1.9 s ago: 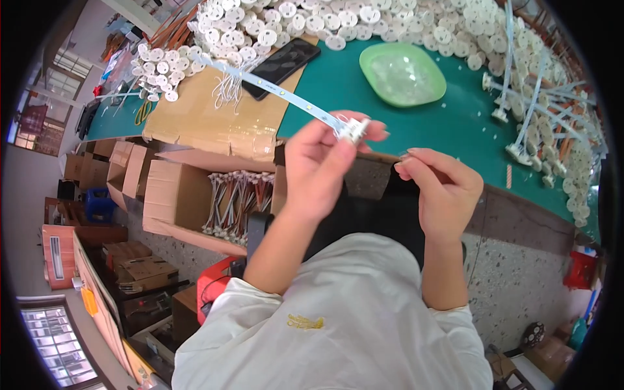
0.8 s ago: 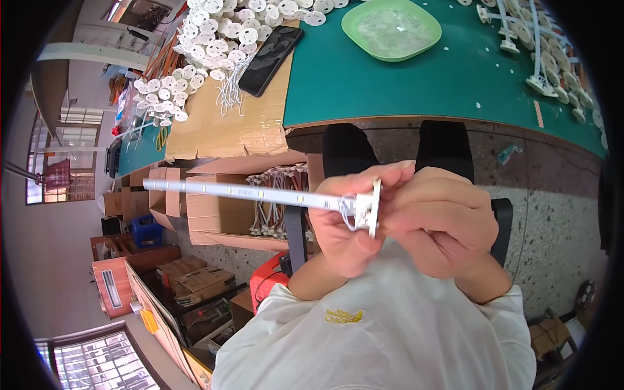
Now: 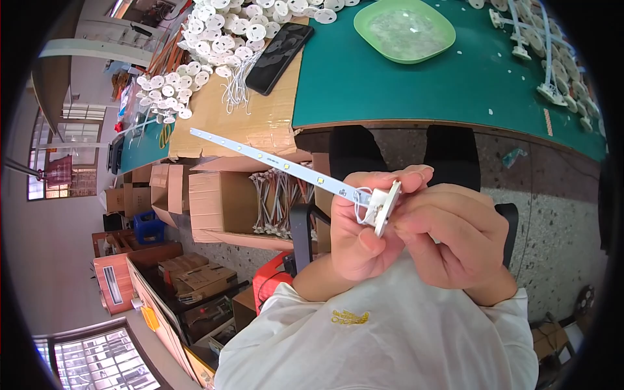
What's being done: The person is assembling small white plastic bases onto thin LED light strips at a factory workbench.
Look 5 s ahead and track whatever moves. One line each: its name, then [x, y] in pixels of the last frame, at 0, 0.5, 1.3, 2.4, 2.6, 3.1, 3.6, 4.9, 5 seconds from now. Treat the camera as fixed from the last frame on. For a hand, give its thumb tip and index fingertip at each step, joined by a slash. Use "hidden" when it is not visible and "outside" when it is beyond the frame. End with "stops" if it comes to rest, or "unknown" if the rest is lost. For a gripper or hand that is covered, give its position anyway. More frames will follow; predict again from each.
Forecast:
LED strip with white round base: [293, 169] [315, 129] hidden [147, 48] [147, 48] [156, 47] [162, 47] hidden hidden
LED strip with white round base: [548, 49] [548, 49] [548, 49] [548, 49] [548, 49] [548, 49] [548, 49] [544, 28] [536, 26]
left hand: [353, 258]/[379, 176] [375, 181]/[391, 133] [148, 75]/[141, 82] [218, 49]/[215, 53] [272, 63]/[271, 65] [185, 58]/[183, 55] [173, 60]/[173, 57] [303, 76]/[301, 68] [308, 74]/[308, 72]
right hand: [406, 218]/[407, 214] [413, 176]/[413, 169] [525, 102]/[522, 106] [520, 91]/[517, 100] [518, 85]/[516, 97] [499, 82]/[507, 95] [487, 78]/[499, 89] [550, 78]/[558, 93] [544, 71]/[553, 79]

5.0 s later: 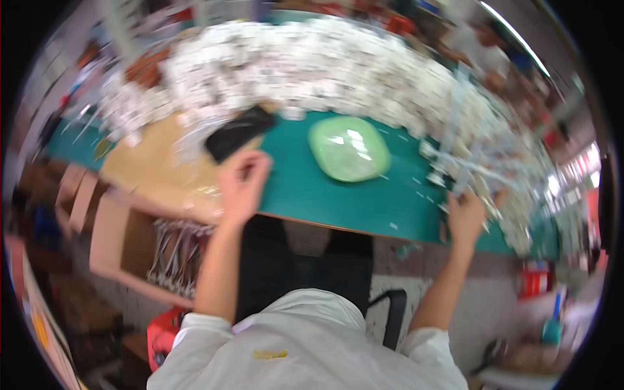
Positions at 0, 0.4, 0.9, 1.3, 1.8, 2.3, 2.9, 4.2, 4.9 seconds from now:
LED strip with white round base: [470, 161] [466, 152] [325, 198] [329, 235] [316, 199] [272, 111] [267, 107] [261, 175] [274, 196]
left hand: [270, 160]/[270, 156] [284, 161]/[280, 160] [349, 286]/[360, 280] [327, 284]/[345, 290] [314, 268]/[333, 276] [303, 173]/[309, 175] [305, 176]/[306, 173] [263, 220]/[304, 215] [253, 239]/[303, 238]
right hand: [459, 196]/[466, 201] [474, 193]/[476, 197] [354, 240]/[349, 232] [334, 291]/[340, 287] [329, 274]/[333, 270] [367, 172]/[368, 163] [378, 161]/[377, 158] [329, 254]/[331, 249] [320, 270]/[325, 267]

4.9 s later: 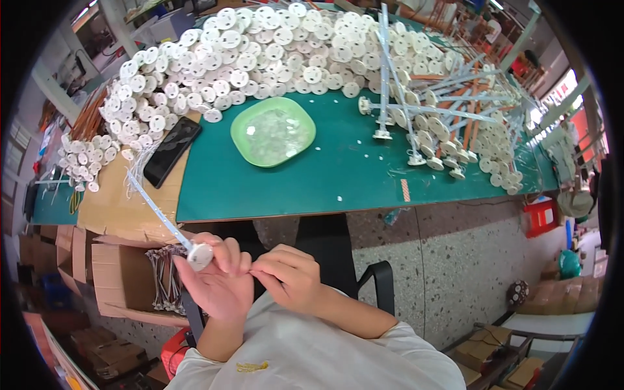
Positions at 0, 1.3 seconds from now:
LED strip with white round base: [162, 216] [168, 233]
left hand: [169, 260]/[209, 244] [205, 258]/[242, 240]
right hand: [256, 268]/[256, 265] [242, 263]/[240, 258]

